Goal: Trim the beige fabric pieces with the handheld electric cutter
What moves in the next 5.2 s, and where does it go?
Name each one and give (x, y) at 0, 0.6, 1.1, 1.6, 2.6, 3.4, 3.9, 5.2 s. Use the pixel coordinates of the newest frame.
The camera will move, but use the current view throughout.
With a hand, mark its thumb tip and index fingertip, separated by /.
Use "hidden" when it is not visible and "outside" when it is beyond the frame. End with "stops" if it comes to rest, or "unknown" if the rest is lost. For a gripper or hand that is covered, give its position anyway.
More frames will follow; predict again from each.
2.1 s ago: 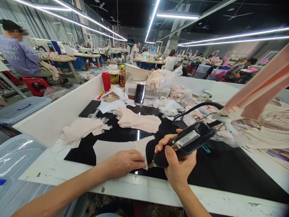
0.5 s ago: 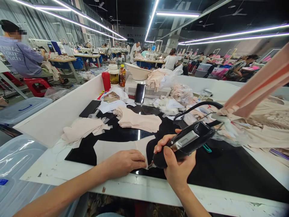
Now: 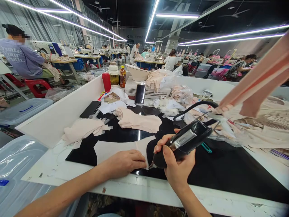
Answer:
black handheld electric cutter: (183, 142) (182, 142) (205, 139) (200, 132) (195, 132) (200, 134) (198, 134) (202, 137)
beige fabric piece: (121, 150) (121, 150) (122, 156) stops
left hand: (141, 164)/(148, 169) (140, 164)/(148, 169) (141, 180)/(146, 180) (157, 165)/(160, 160) (156, 165)/(160, 159) (156, 164)/(159, 159) (154, 165)/(157, 161) (149, 160)/(153, 164)
right hand: (162, 143)/(176, 133) (162, 142)/(175, 133) (180, 137)/(196, 129) (180, 129)/(193, 128) (177, 130)/(187, 131) (179, 131)/(192, 130) (177, 132)/(190, 132) (179, 134)/(193, 133)

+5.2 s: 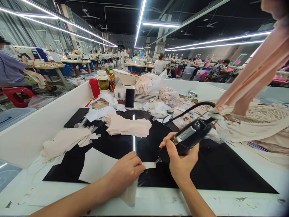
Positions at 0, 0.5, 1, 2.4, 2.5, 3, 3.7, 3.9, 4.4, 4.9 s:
black handheld electric cutter: (186, 139) (186, 140) (186, 140) (177, 139) (176, 138) (180, 138) (181, 144) (190, 144) (188, 145) (192, 150)
left hand: (140, 167)/(144, 171) (141, 170)/(145, 167) (139, 167)/(145, 169) (144, 172)/(149, 169) (144, 171)/(149, 169) (144, 172)/(148, 169) (142, 171)/(148, 170) (141, 172)/(147, 171) (138, 172)/(145, 169) (132, 169)/(140, 164)
right hand: (165, 138)/(178, 136) (165, 139)/(177, 137) (165, 139)/(177, 137) (160, 137)/(171, 133) (161, 137)/(172, 133) (164, 137)/(173, 137) (163, 143)/(174, 135) (167, 144)/(182, 134) (167, 144)/(179, 138) (166, 148)/(180, 146)

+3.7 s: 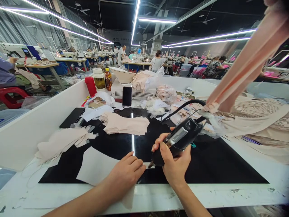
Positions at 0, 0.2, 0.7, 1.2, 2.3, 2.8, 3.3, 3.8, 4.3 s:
black handheld electric cutter: (177, 141) (186, 141) (184, 142) (188, 146) (190, 149) (189, 146) (190, 148) (186, 140) (178, 139)
beige fabric piece: (109, 166) (109, 165) (109, 166) (110, 163) (115, 165) (115, 165) (115, 165) stops
left hand: (141, 168)/(146, 168) (140, 169)/(146, 168) (137, 170)/(143, 167) (130, 167)/(139, 162) (146, 183)/(146, 166) (146, 191)/(147, 169) (146, 192)/(147, 169) (149, 194)/(149, 170) (148, 194)/(149, 171)
right hand: (160, 141)/(171, 132) (164, 141)/(178, 131) (164, 141)/(176, 135) (163, 145)/(176, 143) (164, 148)/(178, 146) (165, 145)/(181, 142) (165, 147)/(182, 139) (164, 139)/(180, 132) (158, 138)/(172, 129)

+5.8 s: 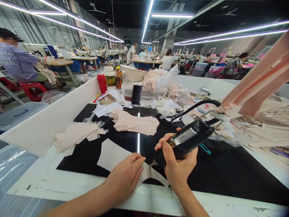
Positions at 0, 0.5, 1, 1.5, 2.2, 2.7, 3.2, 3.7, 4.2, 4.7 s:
black handheld electric cutter: (184, 141) (185, 143) (184, 140) (174, 137) (188, 142) (191, 147) (190, 146) (181, 141) (183, 139) (203, 153)
beige fabric piece: (123, 157) (123, 157) (123, 158) (123, 158) (123, 158) (123, 158) (123, 158) (123, 158) (123, 158) (132, 163)
left hand: (141, 168)/(148, 161) (137, 172)/(146, 168) (139, 173)/(146, 168) (140, 173)/(146, 168) (139, 174)/(145, 170) (140, 174)/(146, 169) (140, 176)/(146, 170) (143, 175)/(147, 170) (140, 175)/(147, 171) (130, 160)/(133, 158)
right hand: (161, 140)/(176, 136) (161, 142)/(178, 134) (161, 140)/(176, 133) (154, 137)/(167, 130) (164, 141)/(181, 132) (164, 145)/(183, 136) (164, 144)/(183, 136) (157, 141)/(174, 131) (161, 139)/(178, 130) (173, 151)/(189, 139)

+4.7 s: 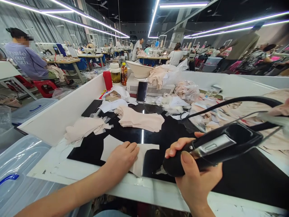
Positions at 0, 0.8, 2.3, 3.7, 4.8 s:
black handheld electric cutter: (211, 149) (203, 154) (203, 147) (191, 141) (190, 138)
beige fabric piece: (135, 158) (136, 159) (126, 153) (125, 163) (124, 162)
left hand: (134, 155)/(137, 153) (136, 156)/(133, 154) (143, 172)/(151, 171) (149, 183)/(152, 172) (143, 169)/(148, 167)
right hand: (179, 147)/(196, 136) (172, 152)/(188, 139) (174, 146)/(190, 134) (165, 140)/(180, 130) (164, 137)/(181, 128)

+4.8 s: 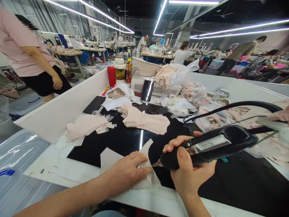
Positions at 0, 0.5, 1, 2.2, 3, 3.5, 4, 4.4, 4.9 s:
black handheld electric cutter: (207, 147) (201, 142) (201, 144) (196, 146) (197, 145) (195, 142) (192, 138) (190, 135) (185, 134)
beige fabric piece: (126, 164) (127, 164) (140, 181) (133, 176) stops
left hand: (147, 173)/(152, 171) (146, 172)/(151, 171) (148, 169)/(151, 165) (141, 165)/(146, 157) (141, 174)/(148, 167) (142, 176)/(149, 168) (142, 177)/(149, 168) (143, 177)/(149, 168) (141, 167)/(147, 160)
right hand: (175, 143)/(196, 135) (172, 138)/(191, 131) (170, 141)/(190, 133) (168, 143)/(187, 136) (168, 143)/(189, 135) (167, 139)/(187, 133) (166, 135)/(185, 128) (165, 132)/(183, 126) (163, 131)/(179, 127)

